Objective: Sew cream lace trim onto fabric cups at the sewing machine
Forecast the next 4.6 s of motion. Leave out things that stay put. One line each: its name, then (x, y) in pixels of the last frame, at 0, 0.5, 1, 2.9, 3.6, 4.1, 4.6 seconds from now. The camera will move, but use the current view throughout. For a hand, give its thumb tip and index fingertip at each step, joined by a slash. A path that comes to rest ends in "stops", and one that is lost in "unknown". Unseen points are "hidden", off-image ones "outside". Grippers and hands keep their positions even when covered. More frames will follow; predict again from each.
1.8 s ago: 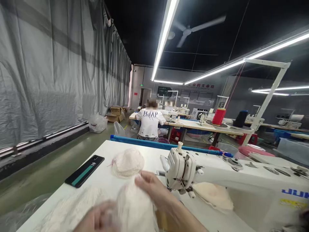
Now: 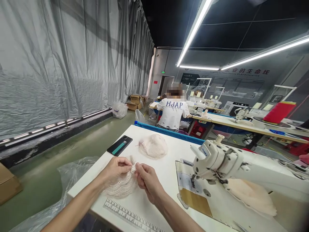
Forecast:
stack of cream lace pieces: (123, 182) (123, 184) (123, 185) (121, 176) stops
cream lace piece: hidden hidden hidden (88, 200) (89, 210) (133, 211) (177, 211)
cream lace piece: hidden hidden hidden (122, 177) (119, 180) (147, 186) outside
left hand: (134, 166)/(131, 169) (134, 165)/(130, 170) (133, 166)/(129, 171) (88, 180)/(89, 167) (89, 188)/(89, 178) unknown
right hand: (137, 161)/(137, 174) (134, 167)/(136, 177) (134, 168)/(134, 178) (134, 179)/(129, 185) (132, 182)/(128, 188) (176, 179)/(167, 178) outside

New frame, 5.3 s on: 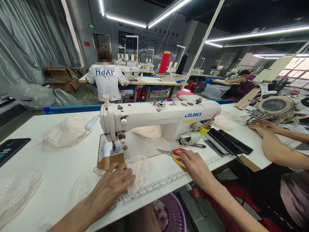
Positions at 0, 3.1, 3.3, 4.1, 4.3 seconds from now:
cream lace piece: (140, 174) (152, 163) stops
sheer fabric cup: hidden (150, 134) (157, 157) outside outside
red and yellow scissors: (176, 155) (183, 154) stops
left hand: (127, 183)/(136, 178) (147, 146)/(153, 141) (150, 145)/(153, 142) (139, 219)/(139, 220) outside/(132, 226)
right hand: (178, 160)/(174, 155) (159, 132)/(154, 132) (177, 150)/(169, 149) (145, 205)/(148, 200) (136, 214)/(140, 224)

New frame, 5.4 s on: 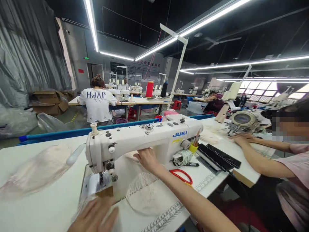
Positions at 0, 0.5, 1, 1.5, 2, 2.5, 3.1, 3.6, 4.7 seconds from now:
cream lace piece: hidden hidden (87, 219) (87, 219) (87, 219) (87, 219) (87, 219) (88, 217) (99, 221)
cream lace piece: (144, 193) (144, 193) (144, 193) (144, 193) (144, 193) (144, 193) (144, 193) (142, 184) (150, 171)
sheer fabric cup: hidden hidden hidden outside outside outside outside (87, 231) outside
sheer fabric cup: (133, 155) (135, 158) (146, 166) outside outside outside (152, 187) (151, 178) (154, 171)
right hand: (135, 156)/(135, 152) (136, 154)/(136, 149) (166, 175)/(158, 178) outside outside outside (171, 179)/(168, 174) (152, 198)/(145, 189) (114, 214)/(109, 223)

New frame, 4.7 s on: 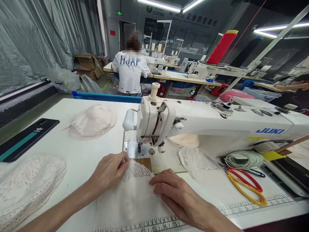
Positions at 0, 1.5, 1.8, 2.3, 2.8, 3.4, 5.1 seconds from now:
cream lace piece: (135, 180) (137, 174) (137, 172) (138, 165) (138, 168) (138, 169) (138, 160)
sheer fabric cup: (131, 197) (138, 184) (138, 184) (139, 185) (139, 184) (139, 185) (138, 168)
left hand: (127, 160)/(126, 168) (139, 151)/(143, 154) (139, 151)/(141, 153) (147, 192)/(144, 184) (134, 175)/(141, 173) (139, 181)/(143, 181) unknown
right hand: (161, 192)/(156, 198) (149, 161)/(144, 157) (149, 159)/(143, 155) (147, 207)/(151, 185) (148, 183)/(147, 182) (150, 184)/(147, 187) (142, 181)/(145, 156)

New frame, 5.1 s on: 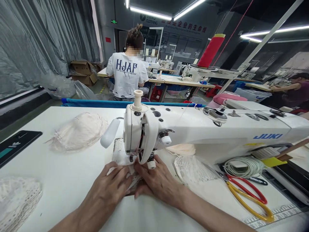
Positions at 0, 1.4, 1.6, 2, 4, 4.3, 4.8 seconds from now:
cream lace piece: (130, 171) (125, 158) (124, 154) (119, 152) hidden hidden hidden
sheer fabric cup: (131, 180) (130, 171) (128, 164) (121, 158) hidden hidden hidden
right hand: (131, 200)/(135, 168) (133, 186)/(137, 173) (135, 178)/(138, 169) (135, 178)/(142, 173) unknown

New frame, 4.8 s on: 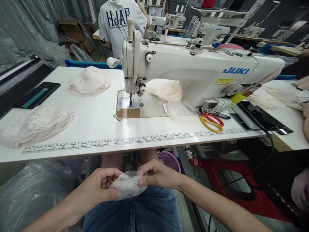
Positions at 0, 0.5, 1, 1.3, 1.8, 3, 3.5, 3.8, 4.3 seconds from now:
cream lace piece: (127, 185) (125, 181) (124, 182) (125, 183) (120, 184) (121, 183) (122, 186) (128, 196) (124, 202)
sheer fabric cup: (128, 190) (126, 185) (126, 186) (128, 187) (122, 189) (121, 187) (123, 189) (124, 201) (119, 209)
left hand: (128, 194)/(127, 184) (125, 180)/(127, 188) (121, 183)/(124, 184) (120, 184)/(120, 188) (116, 187)/(114, 189) (120, 176)/(121, 187) (122, 185)/(119, 191) (122, 194)/(120, 196) (130, 190)/(128, 192)
right hand: (139, 185)/(139, 188) (134, 181)/(138, 186) (132, 177)/(135, 183) (132, 175)/(136, 183) (126, 187)/(130, 186) (126, 179)/(128, 184) (132, 187)/(128, 187) (148, 198)/(140, 196) (133, 193)/(122, 185)

